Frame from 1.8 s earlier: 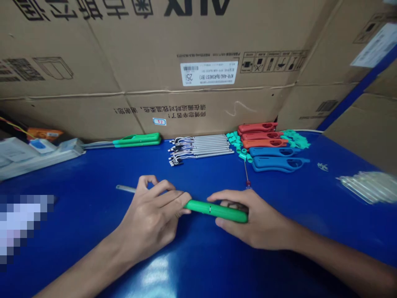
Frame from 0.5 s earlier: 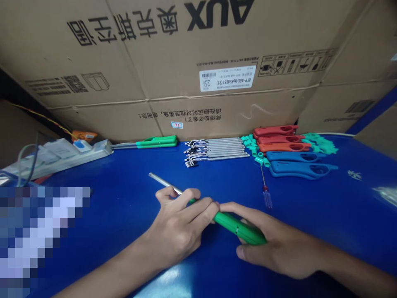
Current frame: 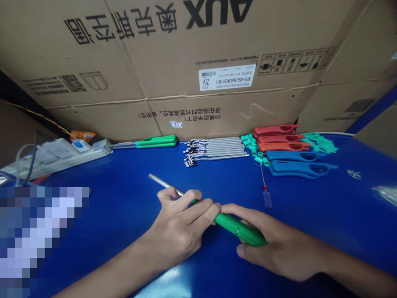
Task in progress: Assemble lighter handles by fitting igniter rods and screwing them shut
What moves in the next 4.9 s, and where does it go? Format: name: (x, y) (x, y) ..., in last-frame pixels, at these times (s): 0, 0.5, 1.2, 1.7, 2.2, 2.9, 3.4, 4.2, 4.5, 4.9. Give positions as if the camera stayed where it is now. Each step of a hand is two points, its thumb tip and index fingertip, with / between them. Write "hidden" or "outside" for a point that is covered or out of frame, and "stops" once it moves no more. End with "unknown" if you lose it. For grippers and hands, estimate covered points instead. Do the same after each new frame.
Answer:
green lighter with metal rod: (223, 220) (222, 220) (222, 220) (222, 220) (221, 220) (214, 203) (217, 190) (225, 214) (233, 216) (239, 237)
left hand: (204, 207)/(220, 205) (203, 206)/(219, 206) (202, 207)/(219, 207) (203, 207)/(218, 207) (203, 206)/(218, 207) (202, 196)/(209, 197) (199, 188)/(199, 186) (202, 197)/(209, 202) (212, 206)/(215, 208) (212, 217)/(219, 219)
right hand: (237, 253)/(213, 210) (238, 252)/(213, 210) (238, 251)/(214, 215) (238, 255)/(213, 217) (238, 254)/(211, 212) (237, 214)/(228, 211) (242, 195)/(235, 190) (233, 222)/(224, 203) (255, 170)/(252, 165) (248, 166)/(253, 166)

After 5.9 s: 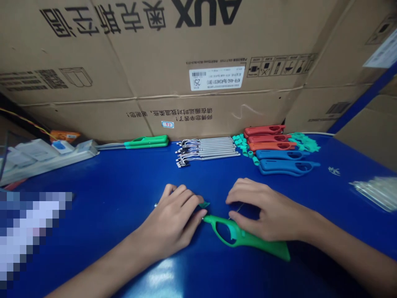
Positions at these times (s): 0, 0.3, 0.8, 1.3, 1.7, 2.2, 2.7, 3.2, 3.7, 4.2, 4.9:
green lighter with metal rod: (230, 231) (227, 231) (234, 196) (233, 199) (233, 201) (242, 201) (246, 205) (247, 211) (261, 231) (251, 218) (246, 214)
teal plastic collar: (204, 204) (200, 208) (166, 163) (166, 163) (170, 169) (174, 173) (180, 178) stops
small screwdriver with clear and red handle: (241, 205) (272, 271) stops
left hand: (203, 211)/(206, 207) (205, 214)/(207, 203) (169, 167)/(167, 162) (171, 166)/(167, 159) (175, 168)/(174, 168) (181, 176)/(179, 172) (187, 181)/(184, 180) (188, 181)/(185, 182) (186, 182)/(184, 181) (192, 181)/(181, 192) (192, 178)/(182, 189)
right hand: (232, 211)/(226, 209) (233, 258)/(233, 230) (236, 208)/(235, 200) (237, 210)/(232, 197) (236, 214)/(230, 200) (233, 205)/(238, 211) (236, 206)/(242, 218) (235, 212)/(242, 225) (231, 216)/(240, 228) (235, 214)/(246, 233) (232, 213)/(236, 218)

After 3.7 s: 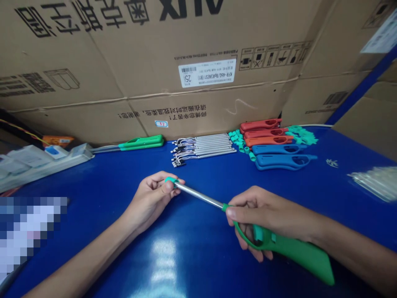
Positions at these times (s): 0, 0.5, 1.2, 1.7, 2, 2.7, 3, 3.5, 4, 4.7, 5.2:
green lighter with metal rod: (254, 230) (246, 216) (241, 212) (244, 229) (240, 229) (223, 213) (224, 212) (217, 219) (215, 216) (208, 199) (207, 204)
teal plastic collar: (171, 180) (171, 181) (170, 180) (185, 196) (189, 197) (177, 181) (176, 182) (191, 201) (191, 197) (184, 187) (183, 192)
left hand: (177, 183)/(177, 181) (184, 182)/(174, 193) (184, 179)/(175, 190) (191, 194)/(189, 192) (198, 208)/(196, 196) (186, 187)/(184, 185) (185, 185)/(183, 186) (199, 206)/(189, 207) (196, 202)/(196, 192) (189, 191)/(190, 187) (190, 196)/(190, 195)
right hand: (223, 216)/(234, 227) (229, 213)/(241, 231) (227, 211)/(231, 216) (215, 217)/(232, 234) (213, 221)/(229, 236) (219, 229)/(224, 229) (218, 207)/(227, 222) (213, 221)/(219, 229) (214, 216)/(212, 222) (219, 207)/(218, 226) (217, 214)/(216, 231)

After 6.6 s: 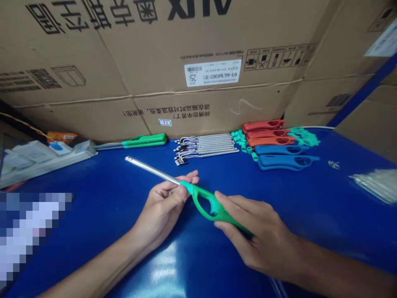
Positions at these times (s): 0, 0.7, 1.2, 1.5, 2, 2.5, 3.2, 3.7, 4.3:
green lighter with metal rod: (208, 204) (206, 204) (205, 205) (204, 197) (189, 179) (189, 177) (191, 180) (201, 188) (198, 202)
teal plastic collar: (187, 187) (183, 189) (186, 187) (186, 183) (165, 171) (165, 171) (167, 172) (175, 179) hidden
small screwdriver with clear and red handle: (275, 286) (275, 286) (275, 286) (275, 286) (275, 286) (267, 262) (208, 165) stops
left hand: (190, 186)/(191, 183) (190, 191)/(192, 186) (195, 190)/(196, 188) (195, 188)/(196, 180) (181, 169)/(185, 175) (183, 168)/(185, 173) (184, 168)/(186, 175) (192, 175)/(199, 184) (202, 215)/(212, 195)
right hand: (221, 221)/(211, 198) (214, 221)/(214, 233) (215, 220)/(206, 199) (217, 212)/(210, 192) (229, 205)/(245, 203) (240, 207)/(254, 218) (235, 204)/(250, 208) (229, 203)/(222, 193) (227, 208)/(217, 203)

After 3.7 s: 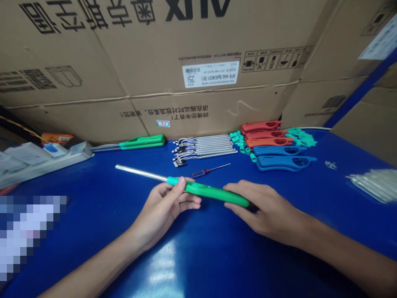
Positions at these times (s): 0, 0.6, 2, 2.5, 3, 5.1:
green lighter with metal rod: (200, 190) (197, 205) (201, 210) (190, 210) (188, 205) (182, 212)
teal plastic collar: (174, 181) hidden hidden hidden hidden (158, 212)
left hand: (191, 177)/(198, 186) (201, 217)/(211, 197) (206, 219)/(216, 208) (202, 214)/(204, 198) (201, 213)/(200, 204) (214, 221)/(220, 203)
right hand: (229, 204)/(222, 194) (226, 210)/(216, 204) (215, 220)/(211, 213) (232, 204)/(223, 206) (228, 212)/(219, 208) unknown

